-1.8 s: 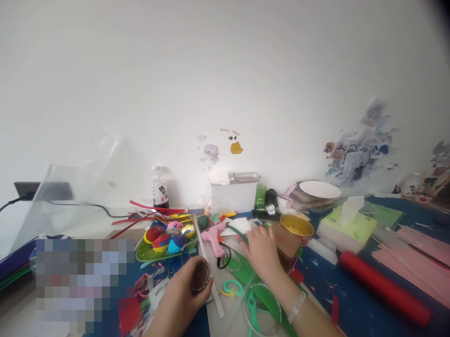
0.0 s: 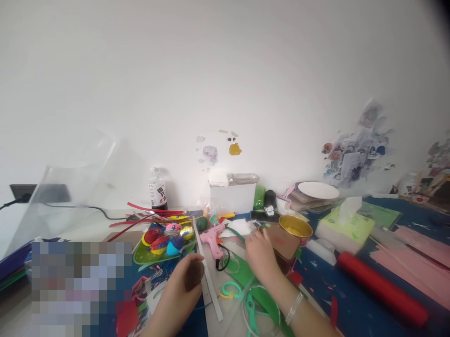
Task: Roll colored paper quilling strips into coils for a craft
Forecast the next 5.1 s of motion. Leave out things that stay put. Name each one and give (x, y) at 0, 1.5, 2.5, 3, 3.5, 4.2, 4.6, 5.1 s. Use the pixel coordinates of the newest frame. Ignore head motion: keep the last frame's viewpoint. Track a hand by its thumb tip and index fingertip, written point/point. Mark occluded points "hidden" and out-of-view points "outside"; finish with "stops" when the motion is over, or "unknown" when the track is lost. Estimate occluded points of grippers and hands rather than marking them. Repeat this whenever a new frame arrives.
brown and yellow paper coil: (195, 273) (206, 267) (206, 266) (205, 267) (205, 268) (207, 265) (206, 274) (207, 275)
left hand: (195, 287)/(203, 261) (211, 271)/(209, 259) (215, 271)/(215, 261) (215, 273)/(215, 260) (216, 277)/(212, 260) (214, 269)/(213, 272) (216, 273)/(212, 280) (217, 273)/(211, 282)
right hand: (251, 243)/(246, 246) (209, 269)/(216, 277) (211, 268)/(218, 277) (210, 270)/(217, 277) (213, 266)/(219, 278) (216, 267)/(220, 276) (216, 275)/(222, 283) (217, 274)/(223, 282)

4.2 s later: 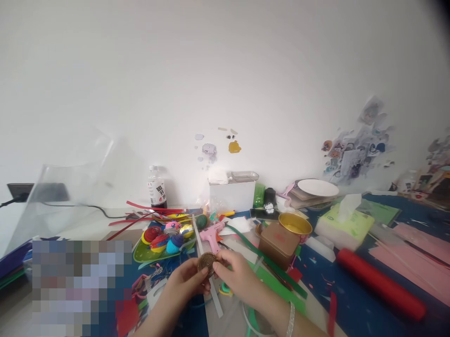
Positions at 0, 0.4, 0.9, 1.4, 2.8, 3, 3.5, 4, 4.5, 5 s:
brown and yellow paper coil: (207, 263) (206, 272) stops
left hand: (213, 267)/(212, 269) (215, 270)/(212, 277) (217, 271)/(211, 280) (213, 264)/(209, 282) (209, 262)/(208, 276) (211, 264)/(208, 278) (211, 266)/(208, 278) (213, 269)/(210, 277) (215, 273)/(207, 284) (209, 263)/(205, 278)
right hand: (216, 264)/(220, 274) (216, 273)/(222, 281) (216, 271)/(223, 280) (216, 271)/(223, 280) (212, 273)/(222, 279) (211, 278)/(221, 282) (208, 279)/(213, 286) (209, 273)/(218, 283) (212, 266)/(222, 281) (211, 277)/(213, 281)

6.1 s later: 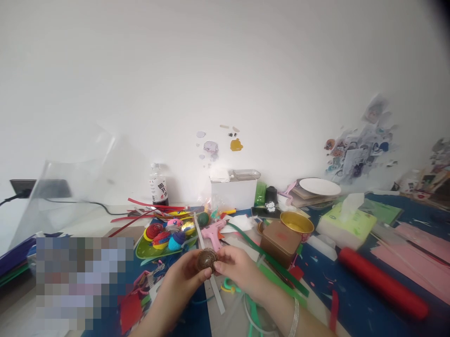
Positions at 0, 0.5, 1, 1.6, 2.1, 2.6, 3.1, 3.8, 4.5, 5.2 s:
left hand: (213, 268)/(211, 255) (214, 268)/(210, 258) (213, 270)/(209, 255) (214, 268)/(213, 253) (212, 266)/(214, 257) (213, 266)/(214, 258) (210, 266)/(209, 268) (214, 270)/(212, 266) (213, 268)/(215, 261) (209, 267)/(213, 259)
right hand: (212, 264)/(214, 264) (210, 267)/(210, 271) (213, 271)/(212, 269) (215, 267)/(217, 269) (213, 269)/(215, 270) (217, 263)/(215, 261) (215, 267)/(213, 262) (216, 270)/(215, 268) (216, 271)/(215, 268) (213, 274)/(218, 274)

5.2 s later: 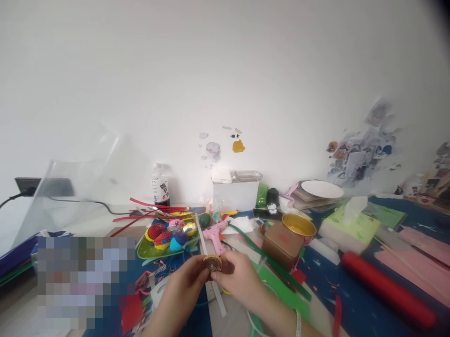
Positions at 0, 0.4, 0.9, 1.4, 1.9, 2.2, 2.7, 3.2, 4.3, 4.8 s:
left hand: (212, 268)/(215, 261) (213, 264)/(215, 264) (212, 264)/(207, 278) (212, 264)/(212, 267) (212, 269)/(211, 276) (209, 270)/(215, 270) (212, 271)/(215, 272) (210, 273)/(217, 269) (213, 273)/(216, 275) (217, 266)/(215, 285)
right hand: (215, 275)/(220, 275) (217, 271)/(221, 275) (216, 272)/(223, 277) (214, 268)/(218, 278) (218, 270)/(212, 270) (219, 268)/(215, 267) (218, 271)/(213, 271) (220, 274)/(215, 271) (220, 275)/(223, 280) (216, 272)/(225, 286)

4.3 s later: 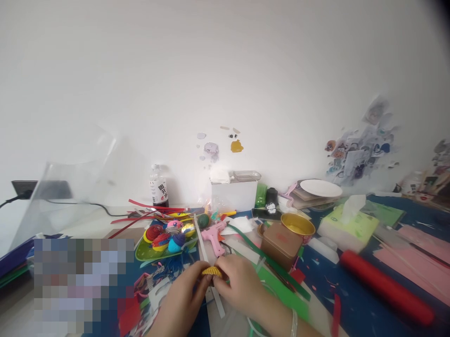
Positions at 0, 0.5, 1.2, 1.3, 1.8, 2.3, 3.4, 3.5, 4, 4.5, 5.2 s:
left hand: (211, 275)/(214, 276) (215, 268)/(213, 287) (218, 272)/(214, 290) (218, 272)/(215, 289) (219, 272)/(220, 286) (213, 267)/(216, 286) (218, 271)/(217, 291) (218, 271)/(216, 291) (215, 269)/(213, 291) (216, 267)/(214, 274) (216, 267)/(212, 280)
right hand: (218, 276)/(221, 281) (213, 273)/(223, 287) (216, 262)/(231, 278) (216, 261)/(232, 276) (219, 254)/(221, 280) (217, 256)/(223, 284) (218, 258)/(226, 283) (217, 260)/(227, 283) (217, 263)/(229, 282) (213, 270)/(221, 289) (215, 269)/(222, 285)

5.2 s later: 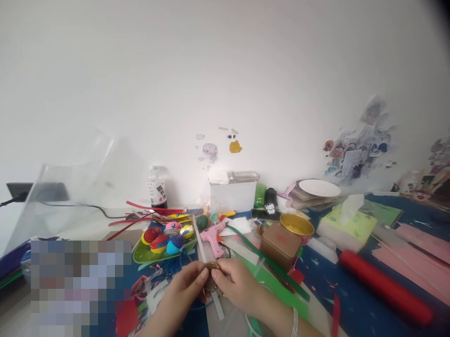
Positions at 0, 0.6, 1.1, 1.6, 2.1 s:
brown and yellow paper coil: (211, 272) (212, 272) (211, 269) (211, 269) (216, 259)
left hand: (215, 269)/(211, 283) (216, 270)/(219, 276) (213, 270)/(214, 273) (211, 271)/(215, 271) (205, 267)/(206, 257)
right hand: (213, 271)/(221, 287) (213, 267)/(219, 282) (215, 269)/(224, 280) (215, 270)/(223, 280) (223, 261)/(223, 266)

